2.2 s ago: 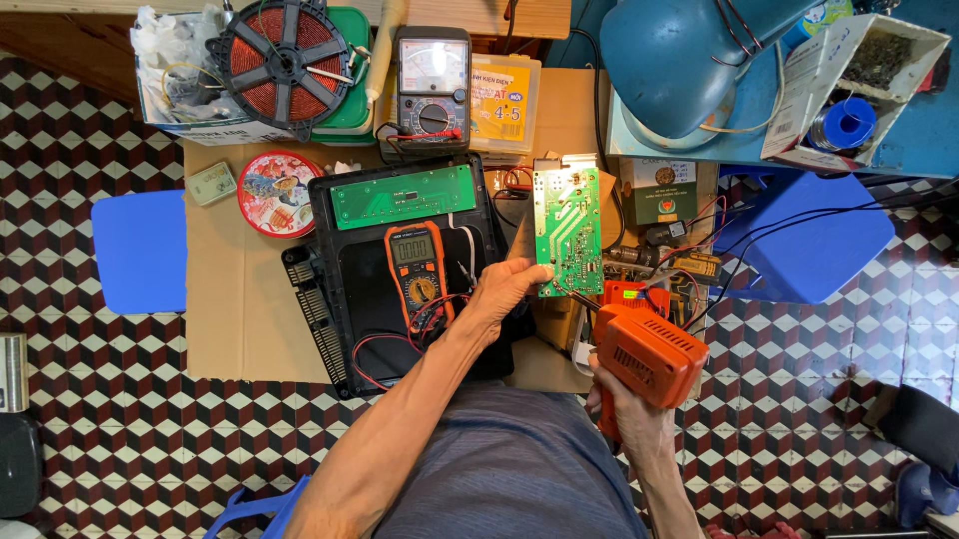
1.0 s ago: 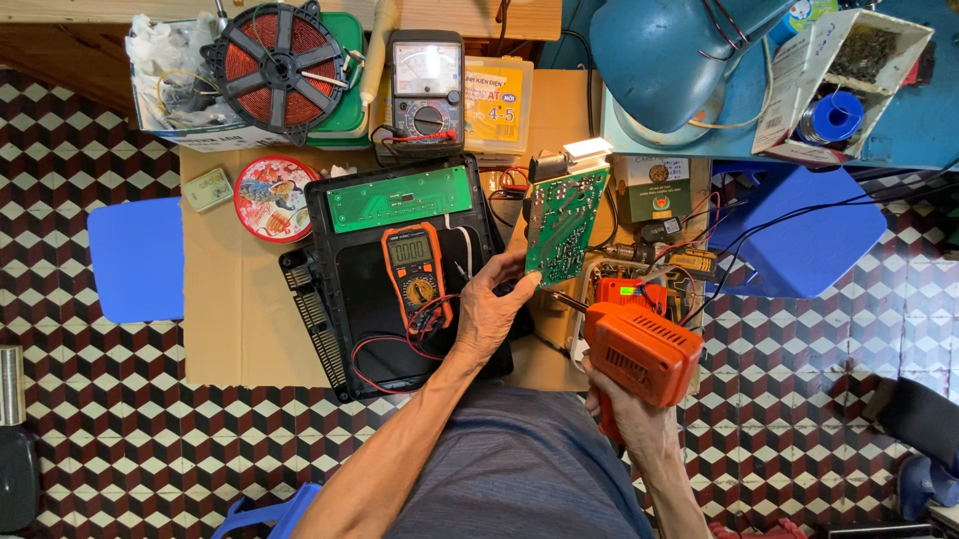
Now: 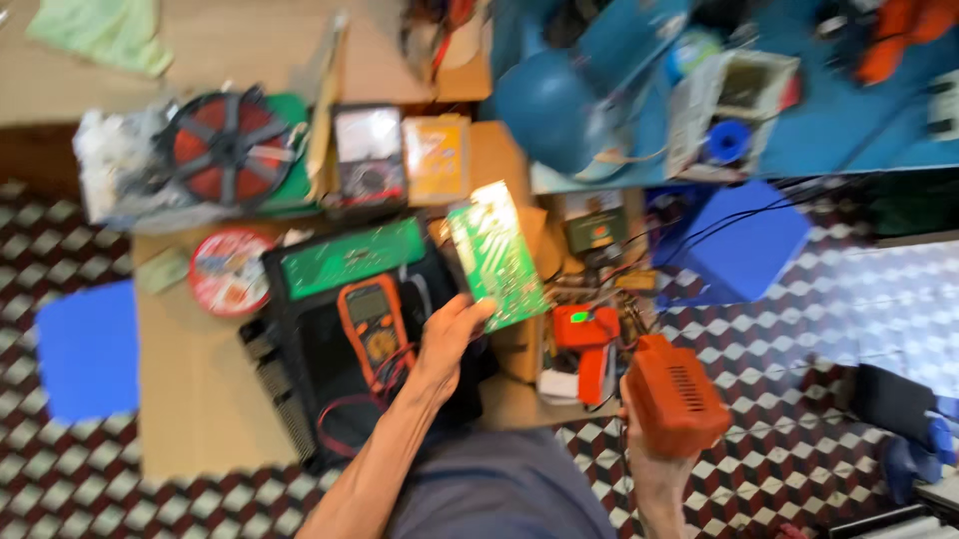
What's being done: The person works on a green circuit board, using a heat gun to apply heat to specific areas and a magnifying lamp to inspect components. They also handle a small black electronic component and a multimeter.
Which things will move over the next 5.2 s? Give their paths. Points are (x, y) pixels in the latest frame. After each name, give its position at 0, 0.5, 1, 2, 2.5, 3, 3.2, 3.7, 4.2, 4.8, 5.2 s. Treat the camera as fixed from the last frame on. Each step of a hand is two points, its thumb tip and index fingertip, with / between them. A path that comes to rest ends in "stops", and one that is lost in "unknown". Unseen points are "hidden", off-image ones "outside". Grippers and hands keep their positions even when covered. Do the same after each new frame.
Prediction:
green and tan circuit board with heatsink: (496, 258) (514, 271) (515, 269) (520, 266) (520, 260) (522, 267) (522, 271) (521, 279) (521, 279) (521, 277) (574, 281)
orange soldering gun: (673, 398) (898, 187) (826, 158) (816, 152) stops
right hand: (630, 390)/(654, 371) (844, 222)/(894, 218) (796, 204)/(837, 187) (563, 336)/(568, 306) (558, 323)/(566, 292) (564, 330)/(568, 303) (564, 337)/(567, 313) (558, 343)/(564, 323) (554, 341)/(568, 320) (498, 312)/(550, 268) (561, 324)/(587, 264)

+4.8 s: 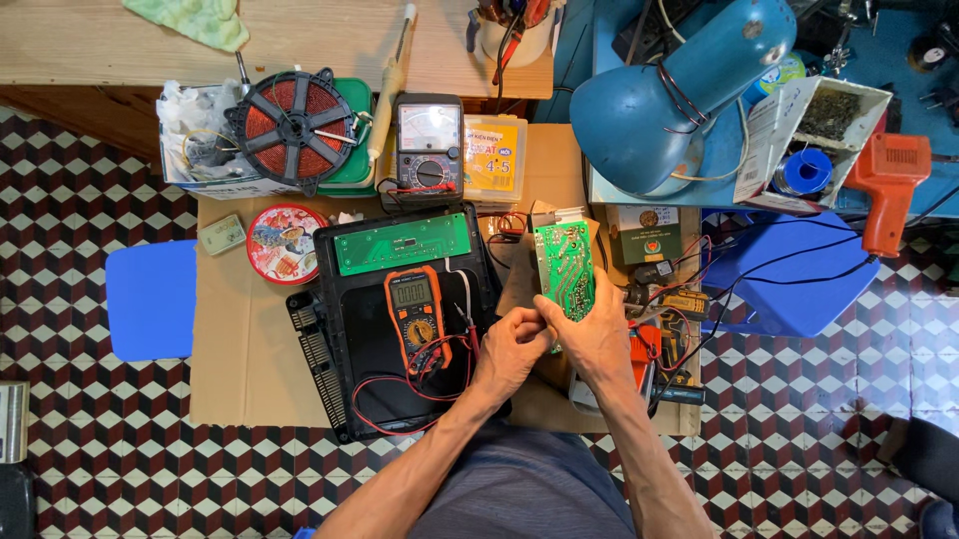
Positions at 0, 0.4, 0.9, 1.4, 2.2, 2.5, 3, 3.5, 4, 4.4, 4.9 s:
green and tan circuit board with heatsink: (565, 269) (621, 280) (665, 303) (665, 314) (657, 314) (642, 315) (623, 308) (615, 307) (611, 304) (605, 299) (571, 259)
left hand: (554, 330)/(547, 319) (577, 348)/(562, 314) (564, 348)/(565, 338) (592, 388)/(590, 379) (598, 394)/(597, 380) (551, 323)/(554, 307) (545, 328)/(550, 310) (542, 324)/(548, 311) (544, 322)/(544, 316) (539, 319)/(539, 314) (523, 289)/(529, 282)
right hand: (540, 302)/(595, 264) (604, 320)/(635, 264) (650, 328)/(670, 283) (667, 335)/(655, 278) (677, 331)/(643, 281) (655, 332)/(625, 285) (631, 319)/(602, 281) (624, 314)/(594, 281) (616, 315)/(588, 282) (612, 308)/(582, 277) (583, 259)/(557, 246)

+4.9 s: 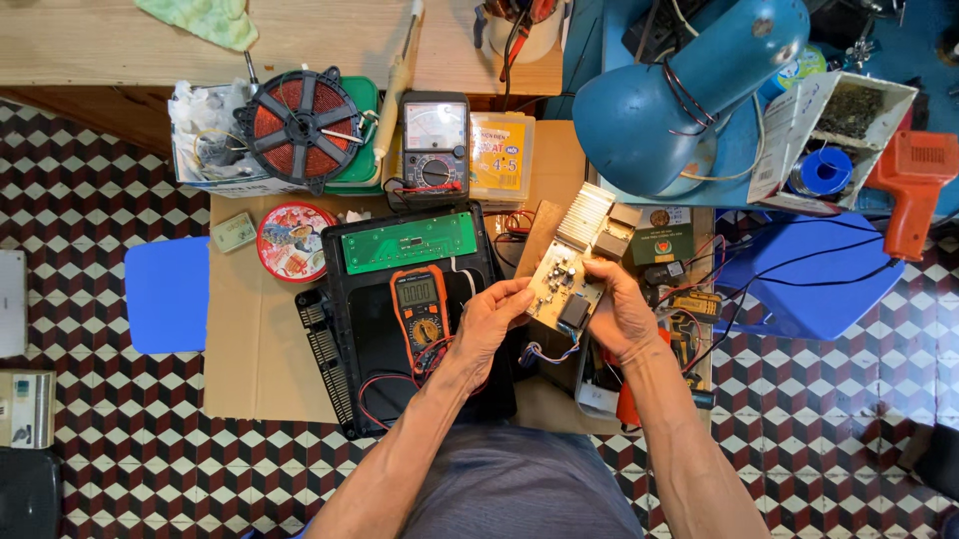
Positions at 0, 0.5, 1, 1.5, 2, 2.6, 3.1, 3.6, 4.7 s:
green and tan circuit board with heatsink: (578, 262) (574, 243) (571, 239) (567, 237) (565, 240) (566, 242) (564, 243) (559, 247) (555, 253)
left hand: (529, 293)/(536, 285) (532, 256)/(536, 247) (543, 233)/(549, 223) (540, 234)/(544, 226) (542, 238)/(539, 230) (544, 240)/(539, 233) (542, 242)/(537, 234) (526, 255)/(530, 247) (518, 272)/(519, 264)
right hand: (590, 263)/(565, 248) (592, 236)/(573, 230) (593, 220)/(570, 211) (590, 218)/(566, 216) (591, 219)/(566, 219) (595, 219)/(568, 219) (592, 220)/(566, 220) (581, 228)/(557, 236) (575, 237)/(588, 276)

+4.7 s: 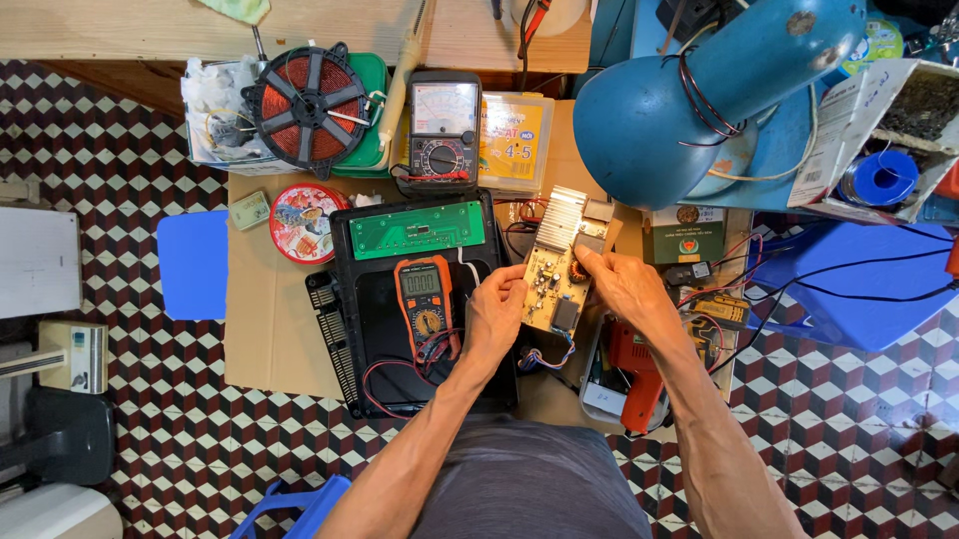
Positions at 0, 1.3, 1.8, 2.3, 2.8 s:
left hand: (522, 281)/(525, 271) (529, 281)/(531, 278) (542, 296)/(540, 301) (553, 308)/(558, 308) (553, 301)/(550, 295)
right hand: (584, 249)/(599, 290) (587, 241)/(598, 285) (570, 235)/(580, 260) (580, 226)/(583, 251) (578, 236)/(578, 245)

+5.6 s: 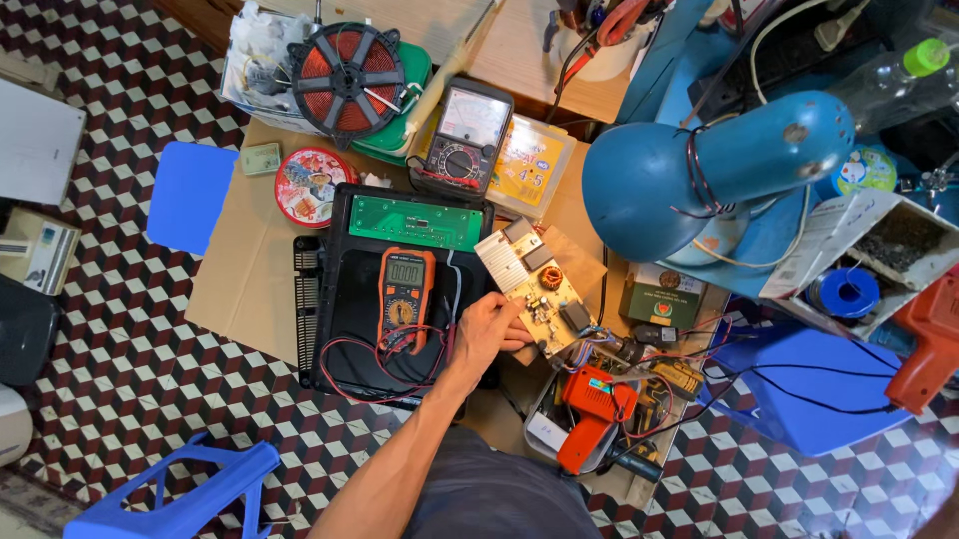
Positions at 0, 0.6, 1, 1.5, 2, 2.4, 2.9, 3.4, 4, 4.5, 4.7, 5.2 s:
green and tan circuit board with heatsink: (535, 284) (536, 287) (533, 291) (530, 291) (529, 295) (578, 292) stops
black flashlight with white label: hidden (676, 398) (623, 377) (592, 348) (596, 355) (609, 342) (550, 332) (541, 332) (558, 320) (552, 313) (547, 311) (540, 304)
left hand: (518, 303)/(520, 314) (518, 306)/(519, 314) (522, 315)/(520, 316) (529, 321)/(517, 319) (515, 318)/(503, 331) (579, 386)/(590, 294) (580, 358)/(545, 293) (577, 354)/(534, 292) (593, 344)/(551, 285) (586, 338)/(543, 282) (582, 335)/(539, 279) (574, 327)/(527, 274)
right hand: (938, 374)/outside (657, 397)/(711, 394) (604, 377)/(660, 357) (568, 351)/(619, 320) (569, 355)/(620, 324) (582, 340)/(638, 312) outside outside outside outside outside outside

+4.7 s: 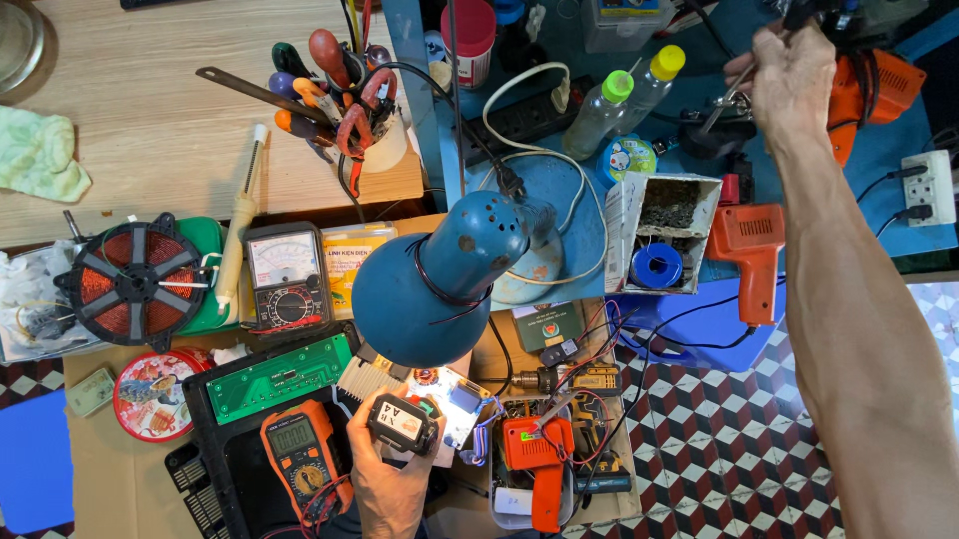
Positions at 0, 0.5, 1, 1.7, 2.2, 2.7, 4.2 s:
black flashlight with white label: (403, 424) (395, 420) (404, 417) (386, 423) (382, 414) (377, 415) (655, 276)
magnifying glass on clip stand: (745, 87) (716, 91) (738, 105) (724, 121) (734, 106) (751, 96) (784, 123)
left hand: (445, 428)/(384, 394) (435, 424)/(372, 394) (447, 421)/(387, 387) (429, 422)/(367, 393) (423, 412)/(361, 386) (418, 414)/(359, 388) (682, 273)/(651, 250)
right hand: (768, 38)/(756, 36) (719, 46)/(728, 42) (748, 76)/(745, 82) (713, 105)/(716, 118) (723, 95)/(731, 107) (750, 88)/(748, 76) (742, 115)/(753, 78)

